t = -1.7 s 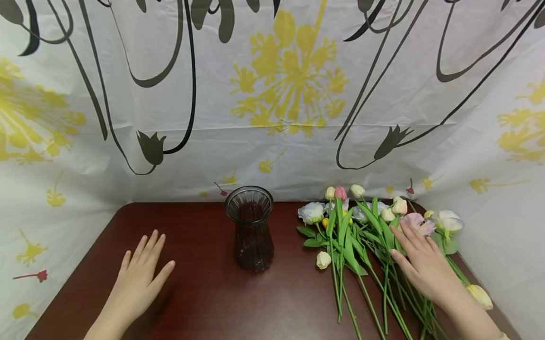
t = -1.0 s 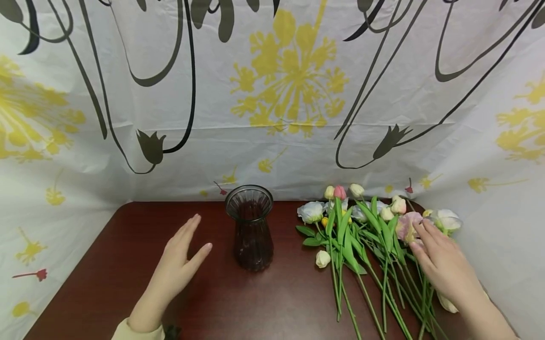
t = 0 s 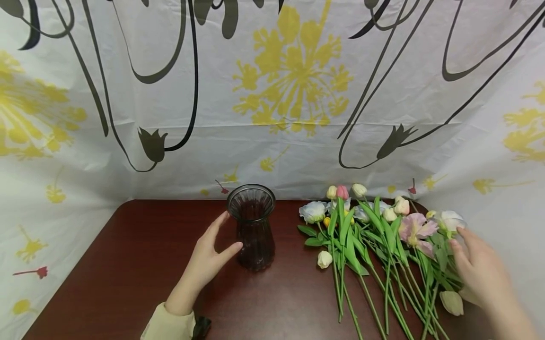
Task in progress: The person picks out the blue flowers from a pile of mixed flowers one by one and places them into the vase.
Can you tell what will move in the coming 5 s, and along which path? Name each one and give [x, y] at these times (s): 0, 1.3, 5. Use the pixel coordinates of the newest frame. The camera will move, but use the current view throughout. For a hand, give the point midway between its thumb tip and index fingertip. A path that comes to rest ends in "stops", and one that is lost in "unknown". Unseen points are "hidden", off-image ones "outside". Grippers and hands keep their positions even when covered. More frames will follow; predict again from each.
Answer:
left hand: [239, 227] [251, 229] [251, 229]
right hand: [461, 232] [459, 259] [449, 252]

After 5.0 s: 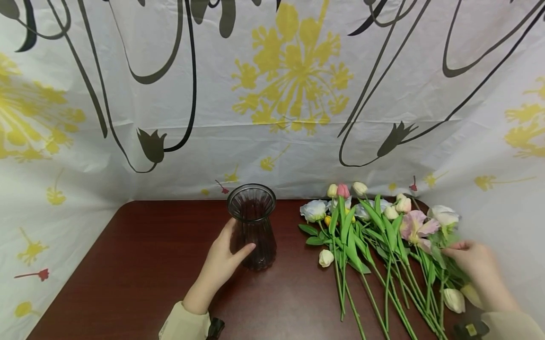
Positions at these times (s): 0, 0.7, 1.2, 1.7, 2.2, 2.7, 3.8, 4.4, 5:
pale blue and white rose: [445, 220] hidden hidden [454, 209] [459, 194] [473, 180] [455, 172] [438, 171] [435, 172]

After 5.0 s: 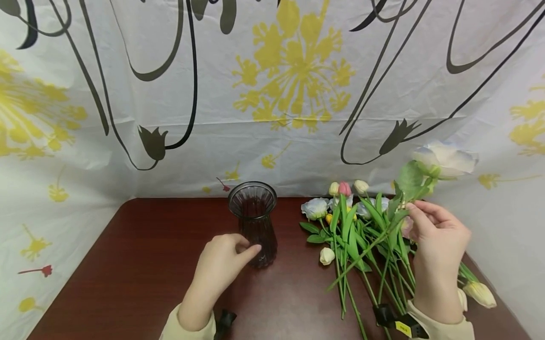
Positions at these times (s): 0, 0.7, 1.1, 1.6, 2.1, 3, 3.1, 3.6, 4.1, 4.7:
pale blue and white rose: [438, 170] [413, 173] [397, 175] [386, 176] [380, 179] [380, 179] [381, 179] [362, 164] [314, 142] [244, 133]
left hand: [261, 247] [313, 244] [338, 257] [340, 260] [335, 260] [331, 259] [330, 258] [321, 247] [309, 237] [292, 227]
right hand: [415, 203] [392, 207] [378, 210] [370, 212] [364, 215] [362, 216] [362, 216] [362, 214] [348, 213] [314, 227]

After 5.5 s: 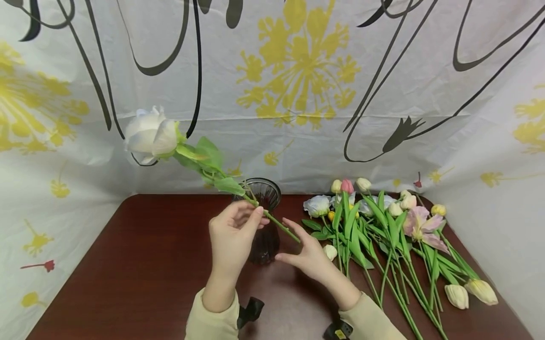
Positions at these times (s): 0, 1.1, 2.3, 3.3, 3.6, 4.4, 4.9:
pale blue and white rose: [169, 143] [109, 165] [79, 183] [132, 142] [135, 160] [147, 167] [145, 170]
left hand: [266, 208] [236, 196] [213, 193] [234, 197] [236, 197] [235, 194] [230, 191]
right hand: [284, 236] [273, 231] stops

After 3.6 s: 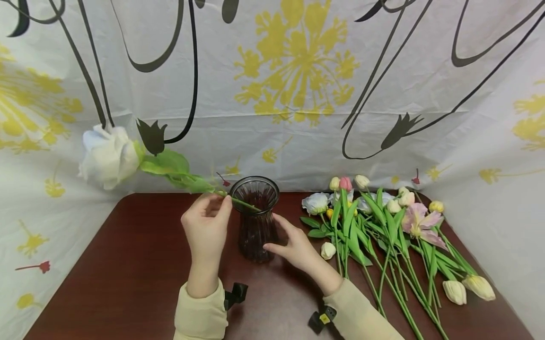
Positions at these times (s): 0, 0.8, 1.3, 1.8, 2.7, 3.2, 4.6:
pale blue and white rose: [130, 159] [142, 166] [140, 169] [152, 170] [191, 172] [194, 171] [224, 183]
left hand: [234, 196] [233, 192] [227, 190] [231, 192] [243, 197] [243, 197] [254, 211]

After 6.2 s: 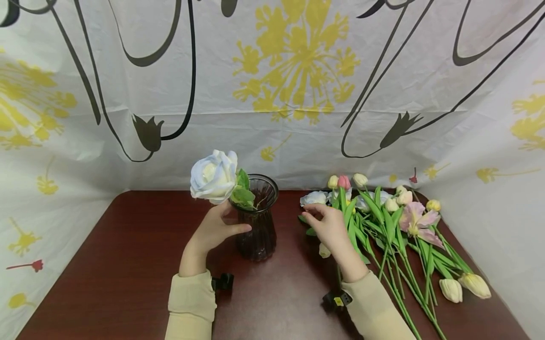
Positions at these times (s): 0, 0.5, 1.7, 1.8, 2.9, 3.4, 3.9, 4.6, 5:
pale blue and white rose: [313, 198] [313, 198] [313, 198] [315, 205] [313, 208] [312, 199] [311, 191] [321, 179] [336, 172]
right hand: [307, 211] [328, 207] [327, 223] [327, 224] [336, 228] [329, 218] [328, 211] [335, 203] [342, 198]

